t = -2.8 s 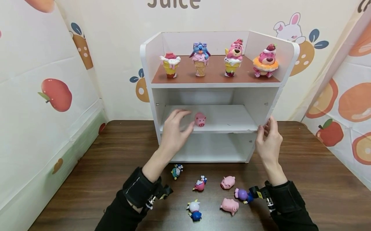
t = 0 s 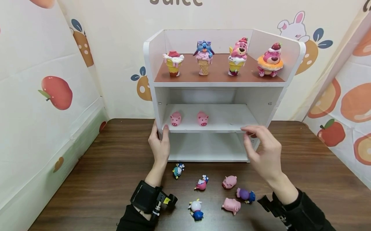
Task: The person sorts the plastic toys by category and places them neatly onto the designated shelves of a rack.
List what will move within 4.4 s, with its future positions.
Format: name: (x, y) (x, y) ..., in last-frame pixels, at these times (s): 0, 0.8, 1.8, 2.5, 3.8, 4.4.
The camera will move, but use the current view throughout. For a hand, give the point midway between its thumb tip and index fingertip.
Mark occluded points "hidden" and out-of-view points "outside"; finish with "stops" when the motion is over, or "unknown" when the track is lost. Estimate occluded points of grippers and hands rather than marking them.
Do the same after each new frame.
pink pig toy: (230, 182) (230, 182) (226, 185) (229, 175) (234, 129) (231, 121)
right hand: (246, 132) (226, 170) (226, 186) (226, 179) (230, 133) (229, 125)

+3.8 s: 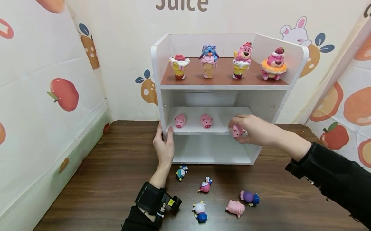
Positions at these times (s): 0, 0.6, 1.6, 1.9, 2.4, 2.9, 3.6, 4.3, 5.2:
pink pig toy: (238, 131) (234, 123) stops
pink pig toy: (235, 208) (235, 208) (235, 208) (235, 208) (235, 208) (235, 208) (235, 207) (234, 199) (236, 182)
right hand: (234, 135) (233, 127) (231, 124) (234, 126) (232, 153) (231, 186) (232, 210) (233, 203) (233, 183)

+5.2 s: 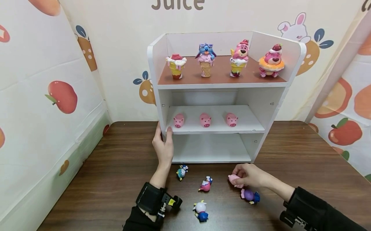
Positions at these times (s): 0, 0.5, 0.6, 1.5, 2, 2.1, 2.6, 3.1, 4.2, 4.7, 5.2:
pink pig toy: (236, 181) (238, 180) (238, 180) (238, 178) (242, 169) (244, 166) (255, 146) (256, 125) (249, 119) (250, 119) (253, 119)
right hand: (234, 182) (237, 178) (237, 177) (236, 180) (241, 171) (243, 168) (253, 148) (255, 127) (253, 118) (252, 120) (254, 124)

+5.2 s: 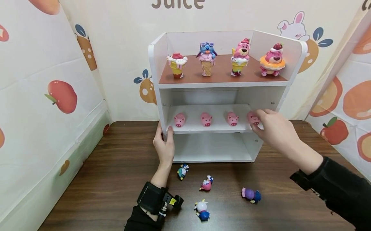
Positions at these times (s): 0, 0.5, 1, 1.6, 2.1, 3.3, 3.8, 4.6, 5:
purple and blue figurine: (251, 195) (251, 195) (251, 195) (246, 193) (245, 193) (244, 183) stops
right hand: (255, 123) (252, 155) (248, 186) (248, 201) (249, 200) (244, 186) (243, 184) (246, 180) (245, 181)

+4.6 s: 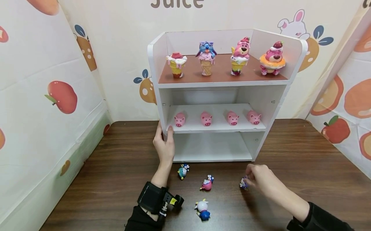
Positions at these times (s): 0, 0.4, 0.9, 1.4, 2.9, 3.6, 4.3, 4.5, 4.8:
purple and blue figurine: (245, 183) (244, 182) (244, 181) (244, 179) (240, 146) (241, 148) stops
right hand: (247, 180) (246, 180) (243, 182) (243, 181) (242, 149) (244, 147) (240, 147) (236, 148) (226, 159)

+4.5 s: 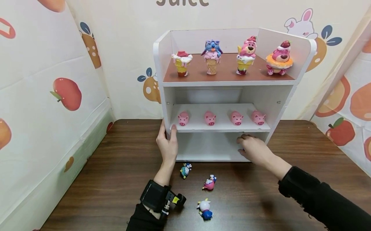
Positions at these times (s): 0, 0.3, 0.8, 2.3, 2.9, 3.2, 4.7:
pink and blue figurine: (210, 183) (210, 183) (210, 183) (215, 176) (216, 175) stops
right hand: (240, 149) (229, 159) (215, 182) (214, 180) (215, 178) (215, 176) (217, 179)

